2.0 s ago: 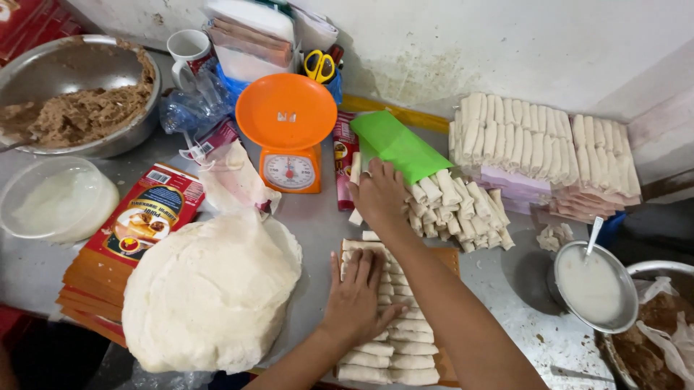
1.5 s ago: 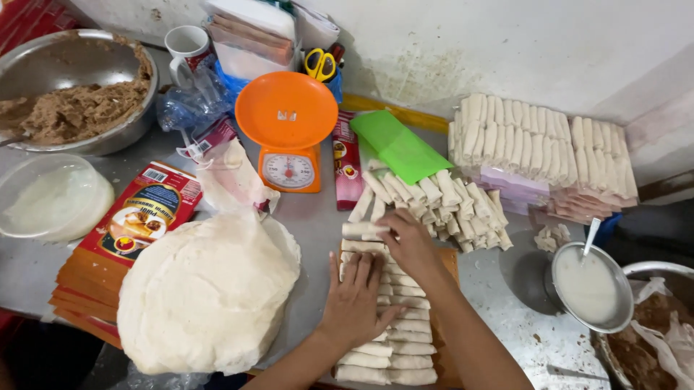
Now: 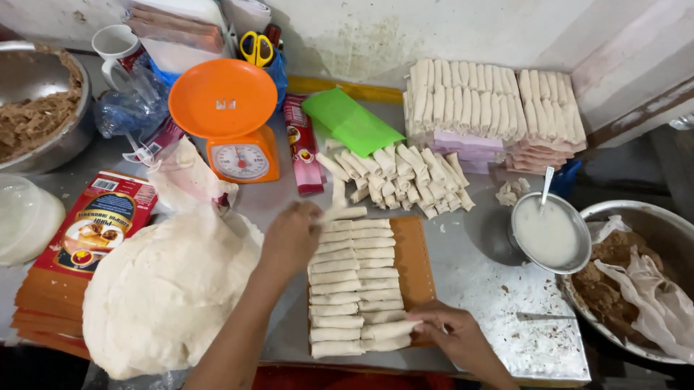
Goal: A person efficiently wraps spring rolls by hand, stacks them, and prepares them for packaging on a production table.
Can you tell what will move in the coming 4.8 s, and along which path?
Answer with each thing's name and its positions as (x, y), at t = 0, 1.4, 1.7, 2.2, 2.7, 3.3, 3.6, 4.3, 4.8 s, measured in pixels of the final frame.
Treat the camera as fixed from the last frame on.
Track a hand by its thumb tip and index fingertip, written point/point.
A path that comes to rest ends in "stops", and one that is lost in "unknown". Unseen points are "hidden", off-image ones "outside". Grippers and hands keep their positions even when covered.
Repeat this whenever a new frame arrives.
spring roll: (347, 213) (347, 212) (363, 215) (384, 303) (387, 311) (387, 311) (387, 311) hidden hidden
spring roll: (338, 193) (338, 193) (338, 193) (338, 193) (368, 234) (414, 299) (428, 272) (386, 293) (383, 292)
spring roll: (332, 167) (332, 167) (332, 167) (332, 167) (333, 165) (388, 275) (415, 241) (415, 241) (406, 275)
left hand: (318, 228)/(320, 219) (391, 343)/(387, 329) (396, 350)/(389, 328) (391, 346)/(391, 326) (394, 342)/(388, 315) (396, 346)/(391, 314) (397, 345)/(393, 311) (397, 344)/(385, 303) (397, 347)/(384, 303)
right hand: (416, 325)/(406, 315) (379, 220)/(361, 206) (394, 226)/(372, 214) (400, 321)/(390, 311) (333, 199)/(344, 198) (425, 300)/(416, 300) (446, 278)/(434, 269) (402, 305)/(389, 294) (428, 280)/(416, 264)

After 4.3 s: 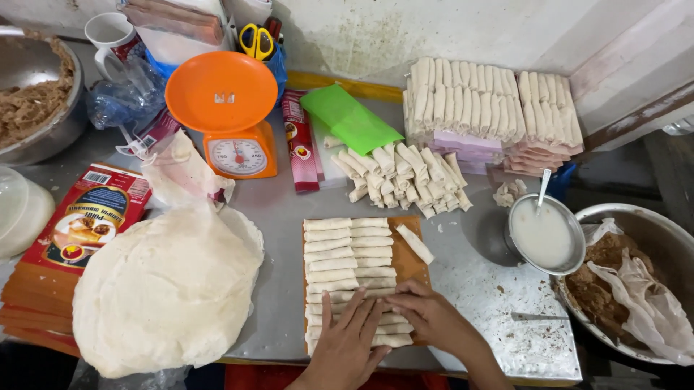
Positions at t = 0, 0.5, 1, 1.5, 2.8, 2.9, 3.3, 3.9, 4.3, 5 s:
spring roll: (414, 244) (403, 276) (378, 282) (379, 283) hidden hidden hidden hidden hidden hidden
spring roll: hidden hidden hidden (444, 168) (400, 278) (384, 282) (376, 274) (384, 280) hidden hidden
spring roll: hidden hidden hidden hidden hidden hidden hidden (407, 193) (378, 269) (384, 271)
left hand: (392, 345)/(381, 304) (392, 348)/(380, 304) (406, 361)/(389, 294) (403, 352)/(392, 293) (403, 351)/(389, 296) (403, 351)/(389, 297) (415, 356)/(388, 281) (413, 353)/(390, 284) (424, 353)/(392, 276) (424, 350)/(392, 278)
right hand: (398, 306)/(385, 295) (423, 281)/(412, 265) (401, 302)/(383, 284) (434, 179)/(439, 161) (416, 283)/(406, 271) (402, 285)/(387, 272) (404, 287)/(382, 272) (428, 208)/(421, 199) (409, 279)/(385, 266) (408, 254)/(396, 240)

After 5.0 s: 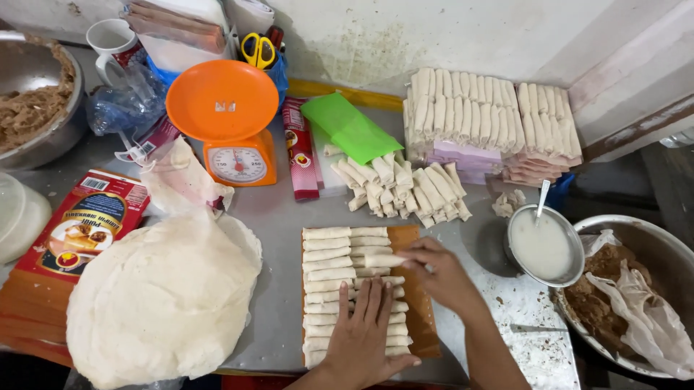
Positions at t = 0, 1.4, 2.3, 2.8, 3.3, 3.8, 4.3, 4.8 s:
spring roll: hidden (408, 173) (409, 174) (369, 249) (373, 251) (373, 251) hidden hidden
spring roll: hidden hidden hidden (383, 171) (382, 168) (396, 215) (373, 235) (372, 239)
left hand: (423, 362)/(391, 288) (421, 340)/(390, 276) (420, 327)/(385, 266) (418, 326)/(383, 266) (415, 308)/(381, 253) (415, 309)/(380, 253) (416, 298)/(383, 244) (414, 299)/(383, 244)
right hand: (407, 263)/(395, 250) (395, 258)/(384, 248) (428, 187)/(423, 197) (390, 253)/(378, 242) (381, 183)/(381, 168) (421, 220)/(414, 214) (398, 237)/(389, 229) (397, 245)/(383, 235)

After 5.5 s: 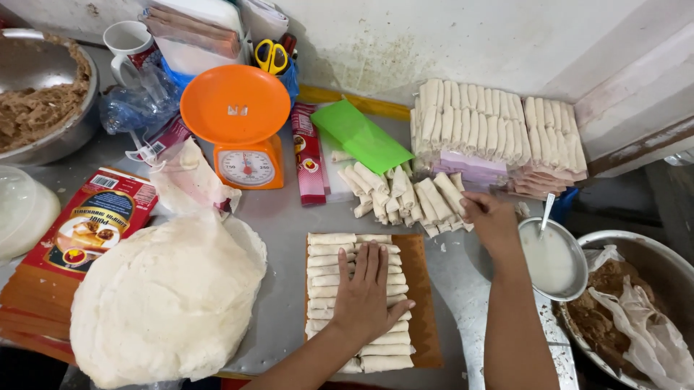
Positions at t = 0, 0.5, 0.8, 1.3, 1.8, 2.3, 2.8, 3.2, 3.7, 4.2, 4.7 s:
orange-brown flat sheet: (413, 298) (413, 298) (413, 298) (410, 315) (359, 340) (350, 367) (370, 381) stops
clear plastic bag with pink label: (308, 156) (308, 156) (308, 156) (308, 156) (308, 156) (308, 156) (310, 153) (319, 158) (353, 263) (386, 292) (347, 302)
two-row stack of spring rolls: (359, 302) (359, 302) (359, 302) (349, 301) (336, 297) (355, 307) stops
spring roll: (451, 194) (377, 237) (373, 238) hidden hidden hidden hidden hidden hidden hidden hidden
left hand: (415, 302)/(383, 249) (412, 301)/(384, 254) (424, 328)/(390, 268) (398, 388)/(399, 312) (273, 348)/(254, 290) (322, 303)/(301, 259) (320, 201)/(323, 185) (308, 162)/(301, 174) (361, 304)/(367, 299) (365, 317)/(376, 305) (320, 336)/(338, 325)
right hand: (464, 202)/(464, 195) (399, 240)/(387, 231) (385, 243)/(374, 233) (374, 252)/(369, 232) (393, 263)/(386, 232) (401, 307)/(415, 269) (426, 306)/(424, 270) (431, 304)/(429, 268) (405, 301)/(402, 292) (379, 328)/(388, 314) (405, 308)/(410, 294)

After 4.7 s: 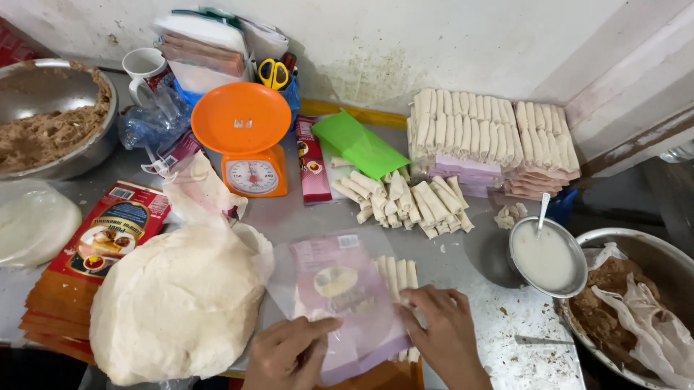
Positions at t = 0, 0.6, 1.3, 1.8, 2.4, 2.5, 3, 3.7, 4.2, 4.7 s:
orange-brown flat sheet: (374, 373) (374, 373) (374, 373) (349, 373) (348, 374) (349, 375) stops
clear plastic bag with pink label: (342, 298) (419, 235) (387, 205) (362, 214) (358, 194) (353, 198) (340, 219) (334, 227) (338, 222) (330, 219)
left hand: (318, 331)/(334, 320) (313, 311)/(311, 300) (300, 284)/(287, 271) (310, 286)/(305, 284) (313, 288)/(305, 280) (314, 288)/(295, 277) (300, 282)/(304, 272) (307, 307)/(304, 312) (368, 286)/(391, 256) (383, 266)/(391, 264)
right hand: (402, 308)/(407, 295) (476, 279)/(463, 268) (414, 261)/(417, 234) (400, 262)/(391, 241) (338, 221)/(338, 222) (324, 230)/(333, 227) (328, 270)/(326, 263) (402, 255)/(403, 252) (407, 256)/(404, 252) (409, 285)/(408, 278)

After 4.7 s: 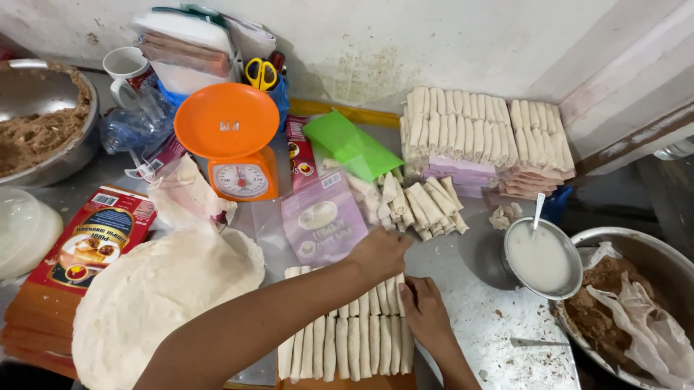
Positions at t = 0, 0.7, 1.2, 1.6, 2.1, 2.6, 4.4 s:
clear plastic bag with pink label: (322, 220) (344, 227) (347, 230) (346, 226) (345, 228) (348, 238) (359, 300)
two-row stack of spring rolls: (347, 320) (346, 319) (347, 318) (343, 313) (345, 305) stops
left hand: (377, 267)/(384, 265) (382, 304)/(406, 286) (334, 299)/(339, 269) (324, 340)/(293, 294) (285, 306)/(286, 287) (281, 306)/(284, 297) (298, 355)/(286, 360)
right hand: (403, 287)/(402, 279) (396, 296)/(402, 286) (409, 295)/(410, 277) (382, 306)/(403, 270) (411, 291)/(408, 275) (414, 291)/(409, 286) (398, 389)/outside

